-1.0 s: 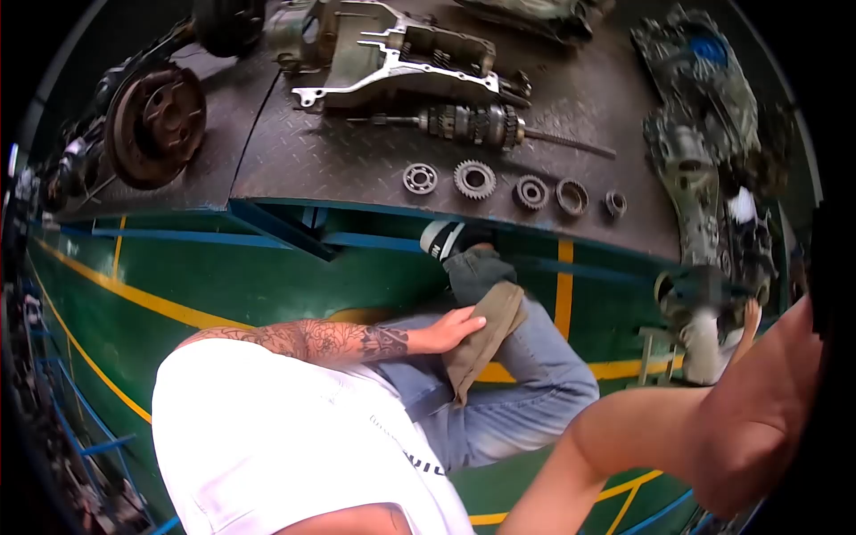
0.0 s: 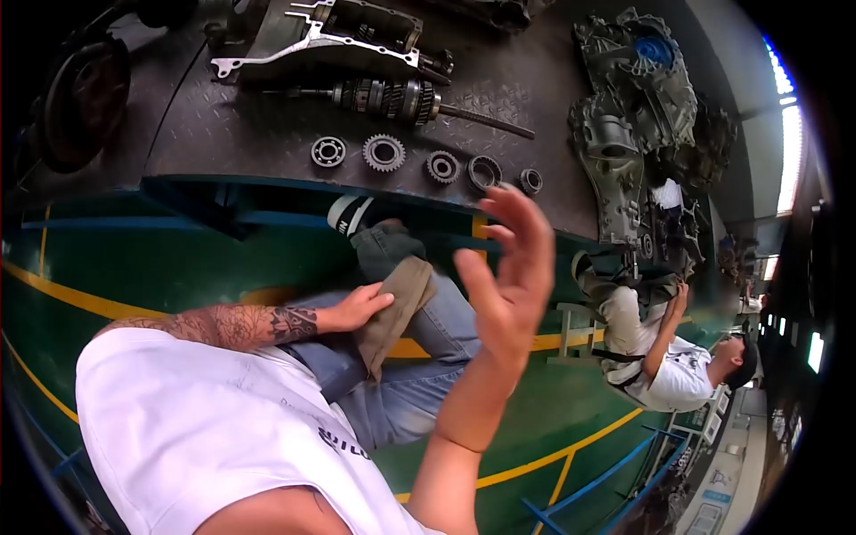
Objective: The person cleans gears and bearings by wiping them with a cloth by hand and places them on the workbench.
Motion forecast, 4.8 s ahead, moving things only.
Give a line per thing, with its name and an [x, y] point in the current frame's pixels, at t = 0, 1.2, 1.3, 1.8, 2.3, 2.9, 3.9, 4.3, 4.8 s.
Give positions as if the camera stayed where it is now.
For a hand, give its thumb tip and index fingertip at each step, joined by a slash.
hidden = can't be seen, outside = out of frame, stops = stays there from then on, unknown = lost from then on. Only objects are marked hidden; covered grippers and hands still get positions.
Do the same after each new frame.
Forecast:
olive-brown cloth: [393, 312] [392, 283] [398, 287] [442, 319] [441, 325] [389, 295] [389, 290] [387, 294] [383, 285]
small thick steel gear: [443, 167] [443, 277] [436, 285] hidden hidden hidden hidden hidden hidden
left hand: [394, 295]/[403, 290] [379, 261]/[407, 266] [389, 257]/[415, 257] [422, 314]/[456, 289] [427, 308]/[451, 269] [386, 267]/[407, 255] [389, 262]/[401, 274] [383, 276]/[392, 267] [377, 263]/[394, 260]
right hand: [469, 248]/[519, 189] [435, 293]/[473, 256] [426, 301]/[465, 266] [445, 312]/[477, 293] [430, 315]/[436, 294] [381, 302]/[412, 271] [374, 302]/[397, 277] [372, 302]/[397, 273] [373, 292]/[392, 268]

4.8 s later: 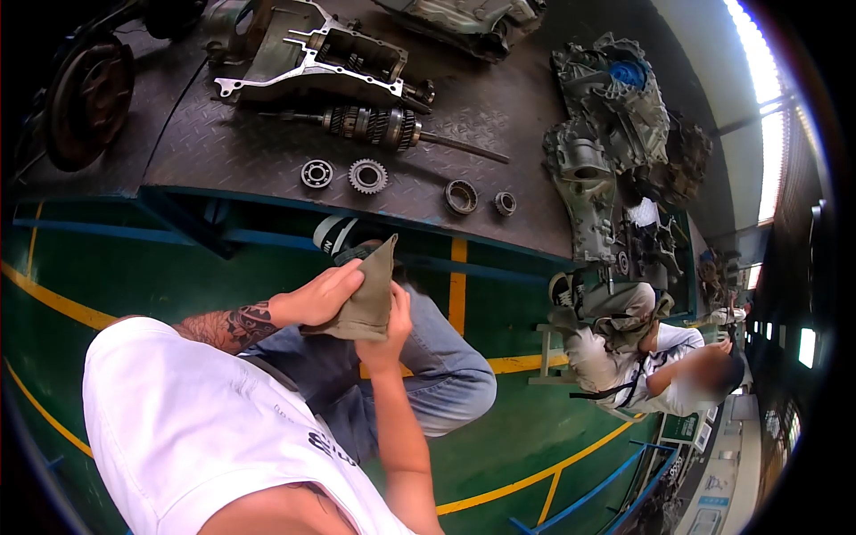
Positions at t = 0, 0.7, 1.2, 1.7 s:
olive-brown cloth: [365, 297] [364, 294] [375, 293] [358, 274]
left hand: [360, 276]/[376, 275] [360, 272]/[373, 272] [373, 272]/[382, 267] [351, 254]/[361, 244]
right hand: [356, 304]/[374, 282] [356, 301]/[375, 278] [363, 297]/[381, 275] [410, 260]/[414, 244]

